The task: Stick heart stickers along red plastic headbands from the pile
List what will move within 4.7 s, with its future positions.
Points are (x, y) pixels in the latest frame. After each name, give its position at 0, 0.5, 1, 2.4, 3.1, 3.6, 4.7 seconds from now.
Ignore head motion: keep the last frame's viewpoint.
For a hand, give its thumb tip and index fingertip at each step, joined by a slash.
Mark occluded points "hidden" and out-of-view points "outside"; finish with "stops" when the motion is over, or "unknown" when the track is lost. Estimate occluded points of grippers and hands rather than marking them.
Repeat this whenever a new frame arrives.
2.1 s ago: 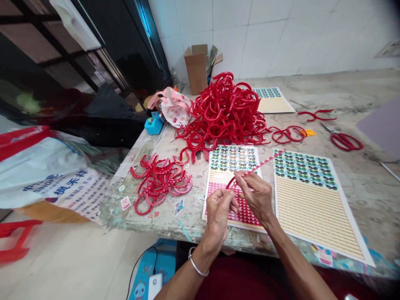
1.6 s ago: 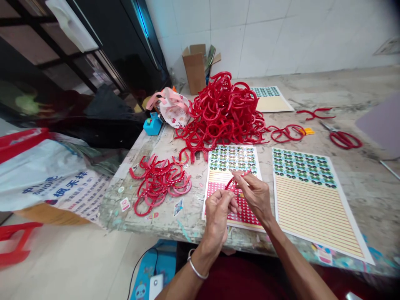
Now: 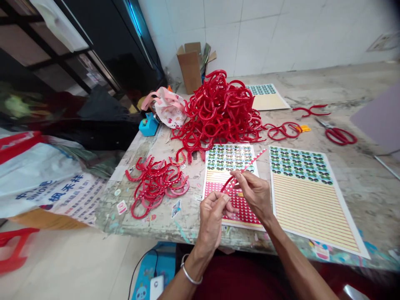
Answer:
red plastic headband: (229, 180) (229, 189) (235, 195) (241, 196) (240, 201) (232, 210) (205, 153)
heart sticker strip: (250, 164) (248, 172) (237, 183) (243, 193) (242, 200) (233, 211) hidden
left hand: (229, 195)/(229, 202) (236, 198)/(239, 202) (236, 207)/(241, 210) (237, 217)/(242, 220) (236, 213)/(243, 213) (230, 218)/(232, 231) (194, 177)/(198, 175)
right hand: (238, 177)/(231, 174) (233, 194)/(227, 185) (232, 199)/(228, 180) (234, 208)/(233, 190) (235, 207)/(236, 203) (237, 200)/(232, 210) (216, 157)/(217, 161)

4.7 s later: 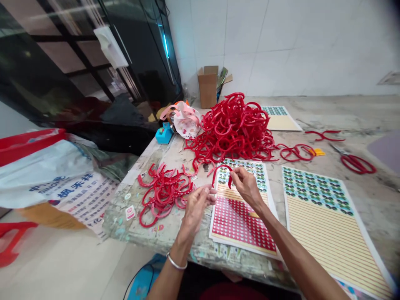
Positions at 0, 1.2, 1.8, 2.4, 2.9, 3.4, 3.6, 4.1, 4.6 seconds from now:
red plastic headband: (221, 167) (220, 191) (219, 181) (218, 179) (234, 178) (256, 175) (247, 171) (252, 177) (251, 190)
heart sticker strip: hidden hidden hidden (242, 204) (331, 211) (258, 198) (253, 191) (258, 197) (263, 191)
small yellow craft knife: (254, 214) (259, 217) (227, 194) (227, 194) (246, 195) (288, 198) (272, 222) (267, 225) (267, 225)
left hand: (210, 189)/(213, 188) (215, 209)/(216, 205) (217, 195)/(218, 198) (217, 195)/(219, 198) (230, 194)/(231, 197) (246, 192)/(249, 197) (242, 190)/(243, 192) (246, 198)/(249, 200) (256, 207)/(256, 207)
right hand: (232, 172)/(232, 176) (258, 217)/(260, 222) (226, 195)/(225, 197) (224, 197)/(226, 197) (315, 182)/(316, 183) (265, 201)/(277, 198) (255, 219)/(260, 217) (264, 200)/(262, 200) (260, 199)/(262, 202)

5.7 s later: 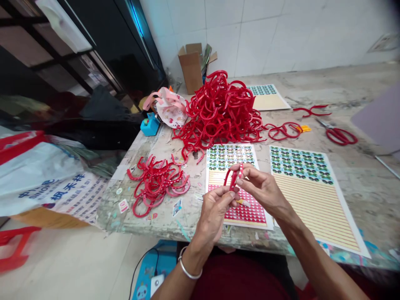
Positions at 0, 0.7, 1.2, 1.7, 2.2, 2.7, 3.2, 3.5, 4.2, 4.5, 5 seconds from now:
heart sticker strip: (240, 175) (238, 176) (238, 175) (238, 175) (252, 173) (242, 172) (257, 174) (252, 169) (254, 170) (257, 170) (252, 171)
right hand: (238, 181)/(241, 184) (236, 182)/(239, 187) (236, 182)/(238, 187) (235, 183)/(237, 186) (237, 183)/(232, 184) (236, 179)/(233, 182) (239, 186)/(236, 186) (243, 181)/(240, 183) (244, 180)/(241, 182) (245, 182)/(242, 184) (240, 182)/(237, 180)

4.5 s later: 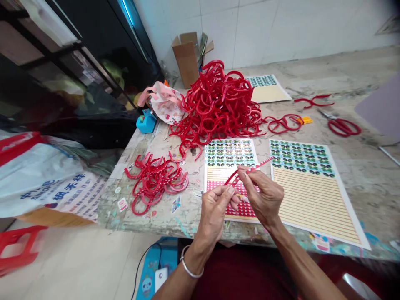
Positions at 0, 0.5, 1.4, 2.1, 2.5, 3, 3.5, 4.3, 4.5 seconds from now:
red plastic headband: (232, 176) (228, 175) (233, 180) (231, 184) (231, 188) (236, 200) (235, 196) (239, 201) (236, 203)
heart sticker strip: (255, 166) (250, 167) (249, 175) (232, 190) (234, 191) (237, 198) (238, 197) stops
left hand: (234, 189)/(240, 193) (232, 191)/(238, 195) (241, 191)/(243, 203) (234, 196)/(235, 201) (232, 206)/(236, 216) (235, 214)/(240, 218) (238, 213)/(243, 214) (235, 215)/(239, 227) (232, 212)/(237, 222)
right hand: (242, 178)/(239, 180) (237, 178)/(235, 176) (240, 189)/(235, 181) (234, 199)/(231, 194) (234, 196)/(235, 203) (230, 208)/(235, 213) (239, 204)/(237, 204) (233, 210)/(238, 216) (242, 201)/(242, 207)

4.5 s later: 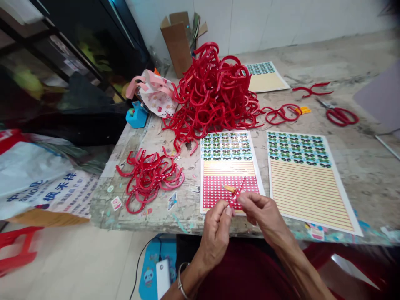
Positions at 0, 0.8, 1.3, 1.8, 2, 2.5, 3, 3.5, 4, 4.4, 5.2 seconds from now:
red plastic headband: (234, 199) (240, 196) (241, 202) (239, 193) (240, 193) (240, 197) (239, 195) (240, 193) (238, 192) (241, 192) (244, 205)
heart sticker strip: (238, 193) (245, 190) (243, 195) (246, 194) (245, 187) (243, 191) (247, 194) (243, 188) (240, 187) (242, 195) (244, 210)
left hand: (229, 208)/(234, 218) (237, 210)/(241, 209) (245, 214)/(250, 213) (246, 211)/(250, 202) (244, 209)/(248, 208) (240, 205)/(243, 214) (245, 204)/(248, 201) (240, 205)/(242, 212) (238, 206)/(242, 213) (240, 216)/(243, 226) (246, 227)/(256, 233)
right hand: (239, 197)/(240, 202) (248, 185)/(251, 191) (243, 189)/(244, 194) (251, 199)/(246, 196) (248, 189)/(247, 192) (243, 189)/(239, 190) (251, 195)/(247, 196) (244, 187)/(243, 192) (244, 188)/(241, 179) (241, 203)/(244, 212) (242, 203)/(242, 207)

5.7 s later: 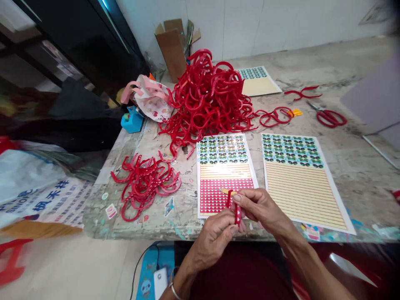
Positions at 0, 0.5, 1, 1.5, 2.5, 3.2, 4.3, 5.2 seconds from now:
red plastic headband: (236, 208) (165, 179) (167, 191) stops
red plastic headband: hidden (187, 149) (188, 155) (207, 158) (195, 164) (196, 164) (200, 160) (209, 149)
heart sticker strip: hidden hidden hidden hidden hidden (225, 183) (275, 184) (219, 170)
small yellow craft knife: (226, 192) (226, 192) (226, 192) (226, 192) (204, 177) (207, 176) hidden (224, 193)
left hand: (237, 227)/(247, 237) (176, 198)/(181, 197) (185, 183)/(188, 173) (213, 173)/(216, 174) (197, 182)/(199, 184) (198, 183)/(200, 183) (200, 182)/(203, 182) (207, 172)/(210, 171)
right hand: (235, 198)/(240, 217) (193, 160)/(190, 162) (197, 168)/(187, 166) (224, 172)/(215, 165) (207, 178)/(206, 179) (204, 180)/(205, 179) (270, 159)/(272, 156) (230, 180)/(225, 176)

